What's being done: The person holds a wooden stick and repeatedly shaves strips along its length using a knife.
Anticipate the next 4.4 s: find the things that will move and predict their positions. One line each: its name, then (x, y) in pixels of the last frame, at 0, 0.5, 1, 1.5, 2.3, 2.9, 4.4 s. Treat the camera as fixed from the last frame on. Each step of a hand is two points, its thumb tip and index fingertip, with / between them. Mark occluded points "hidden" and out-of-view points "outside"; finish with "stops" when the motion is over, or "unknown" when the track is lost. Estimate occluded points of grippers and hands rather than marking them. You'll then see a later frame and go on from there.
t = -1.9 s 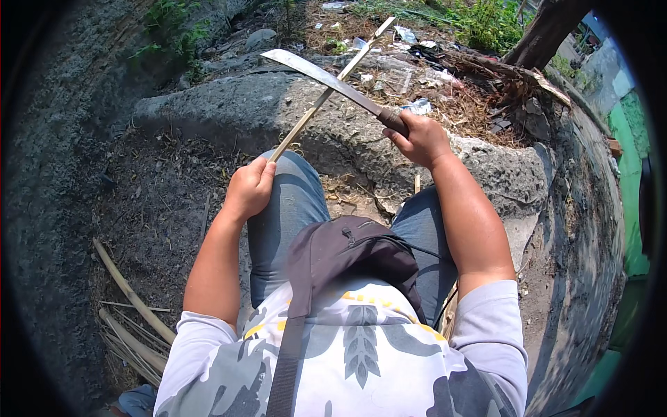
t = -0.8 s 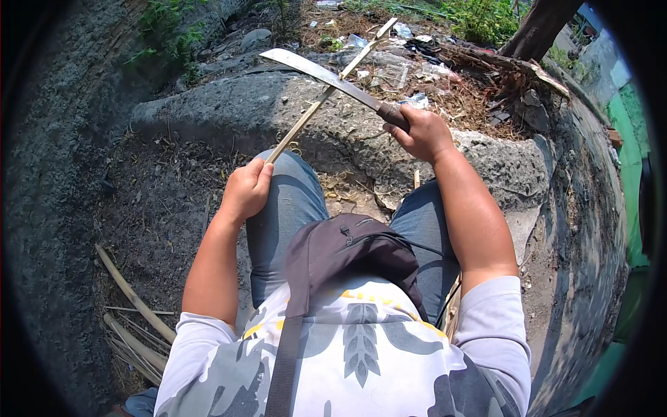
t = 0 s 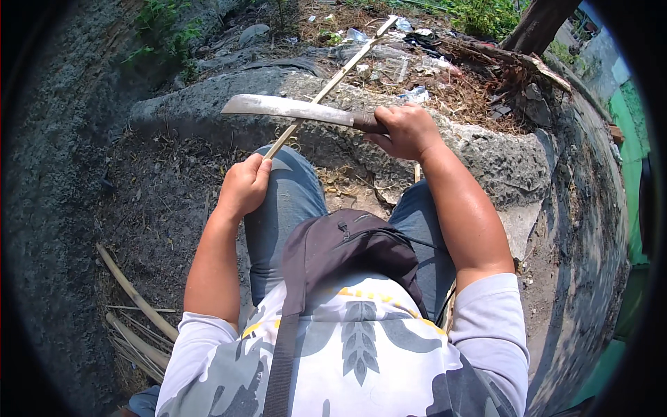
machete with brown handle: (313, 112) (325, 95) (388, 68) (385, 50) (373, 56) (347, 77) (317, 107)
long thin pale wooden stick: (326, 89) (326, 87) (337, 103) (330, 86) (340, 89) (337, 91) (343, 98)
right hand: (373, 134)/(388, 120) (380, 128)/(396, 117) (406, 107)/(423, 111) (407, 105)/(422, 106) (404, 107)/(420, 106) (397, 116)/(412, 112) (374, 135)/(392, 123)

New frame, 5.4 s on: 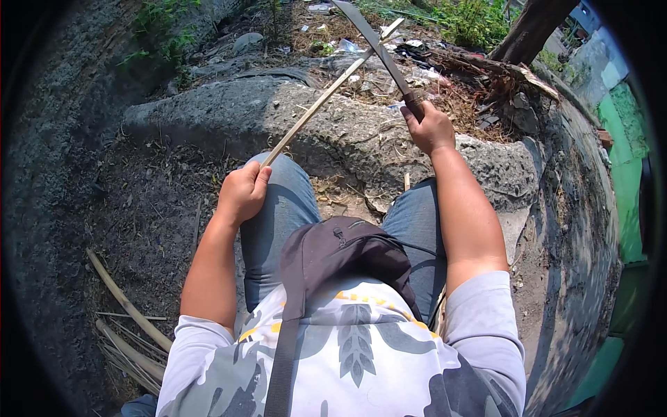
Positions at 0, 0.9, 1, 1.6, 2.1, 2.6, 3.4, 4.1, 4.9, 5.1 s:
machete with brown handle: (382, 54) (388, 59) (385, 59) (350, 86) (319, 116) (337, 97) (331, 111) (319, 118) (431, 73) (378, 59)
long thin pale wooden stick: (328, 93) (327, 90) (325, 91) (305, 128) (305, 131) (311, 133) (311, 134) (310, 133) (296, 123) (292, 121)
left hand: (267, 169)/(256, 182) (266, 168)/(255, 182) (265, 168)/(255, 183) (245, 217)/(239, 233) (248, 220)/(242, 234) (248, 218)/(241, 232) (253, 216)/(243, 231) (252, 213)/(245, 229) (247, 219)/(243, 234) (248, 222)/(243, 238)
right hand: (400, 112)/(415, 115) (399, 107)/(405, 116) (397, 108)/(406, 116) (387, 127)/(405, 123) (375, 139)/(390, 129) (377, 134)/(393, 133) (374, 142)/(391, 136) (372, 145)/(388, 137) (422, 103)/(424, 118) (399, 113)/(410, 118)

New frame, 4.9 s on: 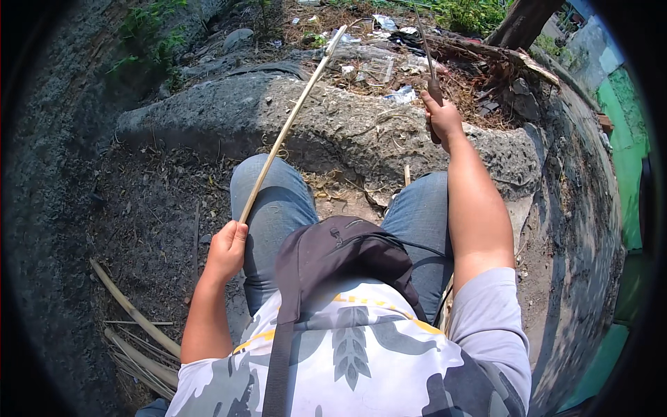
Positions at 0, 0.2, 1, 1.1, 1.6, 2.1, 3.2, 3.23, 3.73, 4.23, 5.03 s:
machete with brown handle: (429, 63) (373, 49) (333, 90) (327, 91) (336, 90) (338, 93) (303, 124) (308, 114) (303, 128) (295, 135) (333, 100)
long thin pale wooden stick: (290, 121) (285, 119) (295, 127) (288, 126) (303, 133) (309, 135) (300, 134) (299, 131) (302, 132) (300, 130) (304, 140)
right hand: (421, 94)/(424, 109) (397, 106)/(409, 110) (383, 130)/(396, 121) (380, 131)/(393, 121) (373, 131)/(389, 124) (367, 132)/(382, 131) (361, 146)/(373, 133) (361, 142)/(375, 131) (351, 150)/(371, 138) (349, 151)/(367, 136) (371, 132)/(393, 128)

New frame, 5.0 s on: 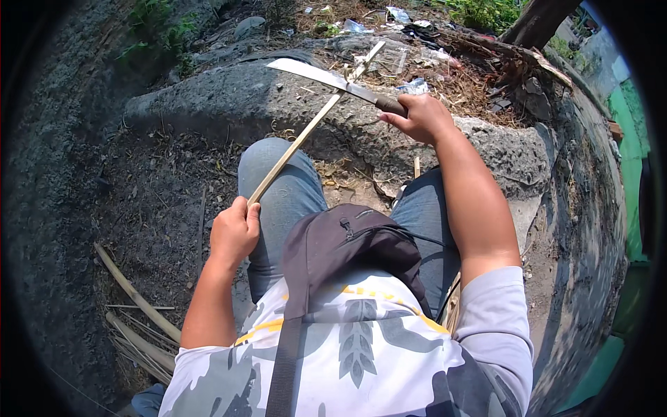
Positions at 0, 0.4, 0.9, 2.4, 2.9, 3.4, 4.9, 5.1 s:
machete with brown handle: (344, 84) (308, 114) (351, 71) (333, 93) (360, 70) (350, 75) (303, 120) (353, 65)
long thin pale wooden stick: (314, 123) (314, 112) (317, 113) (325, 117) (324, 115) (325, 112) (313, 107) (315, 106)
left hand: (256, 203)/(246, 214) (253, 202)/(245, 213) (256, 200)/(245, 212) (253, 194)/(244, 209) stops
right hand: (382, 118)/(404, 115) (361, 133)/(382, 120) (383, 110)/(401, 110) (374, 119)/(397, 116) (392, 109)/(412, 111) (390, 110)/(410, 111) (359, 133)/(378, 119) (381, 106)/(402, 104)

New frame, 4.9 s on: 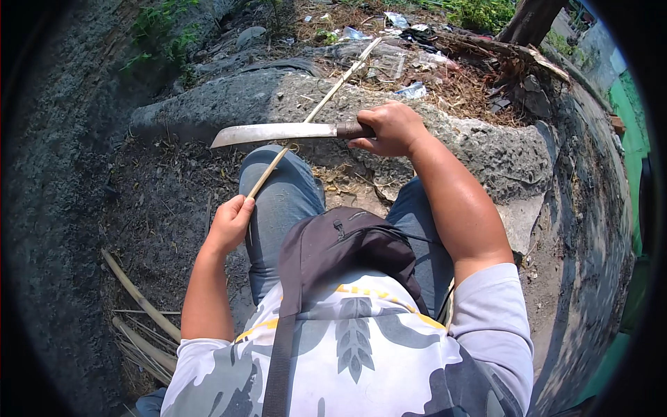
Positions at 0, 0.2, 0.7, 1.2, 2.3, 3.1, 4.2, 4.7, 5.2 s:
machete with brown handle: (300, 130) (346, 75) (318, 109) (351, 71) (311, 119) (355, 64) (335, 72) (333, 73) (333, 84)
long thin pale wooden stick: (311, 117) (312, 116) (313, 118) (312, 115) (314, 115) (313, 115) (297, 131) (300, 125) (304, 127)
left hand: (251, 199)/(247, 217) (253, 197)/(248, 214) (252, 197)/(248, 214) (251, 193)/(253, 212) (250, 194)/(253, 212) (252, 195)/(248, 212) (242, 223)/(241, 230) (249, 214)/(242, 226) (246, 211)/(239, 227)
right hand: (354, 141)/(373, 126) (375, 114)/(396, 111) (364, 130)/(385, 121) (384, 111)/(404, 110) (366, 131)/(386, 120) (389, 108)/(407, 103) (380, 108)/(402, 100) (376, 110)/(398, 104) (389, 124)/(396, 111)

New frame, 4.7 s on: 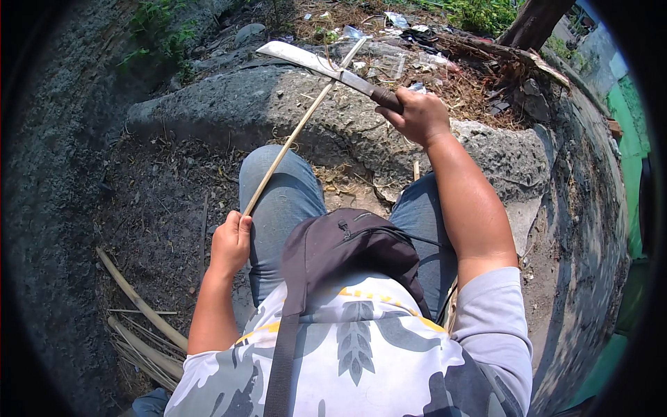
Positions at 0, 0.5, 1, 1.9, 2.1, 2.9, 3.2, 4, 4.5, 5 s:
machete with brown handle: (337, 72) (336, 83) (330, 85) (469, 90) (446, 72) (342, 79) (310, 118) (353, 77) (326, 93) (363, 74)
long thin pale wooden stick: (301, 124) (306, 126) (308, 126) (299, 124) (301, 123) (305, 130) (303, 129) (309, 131) (310, 125) (315, 128)
right hand: (379, 110)/(401, 105) (392, 125)/(399, 112) (392, 116)/(395, 109) (453, 111)/(455, 121) (436, 98)/(440, 104) (401, 117)/(400, 108) (383, 128)/(381, 120) (398, 124)/(398, 118) (396, 119)/(393, 112) (389, 125)/(390, 121)

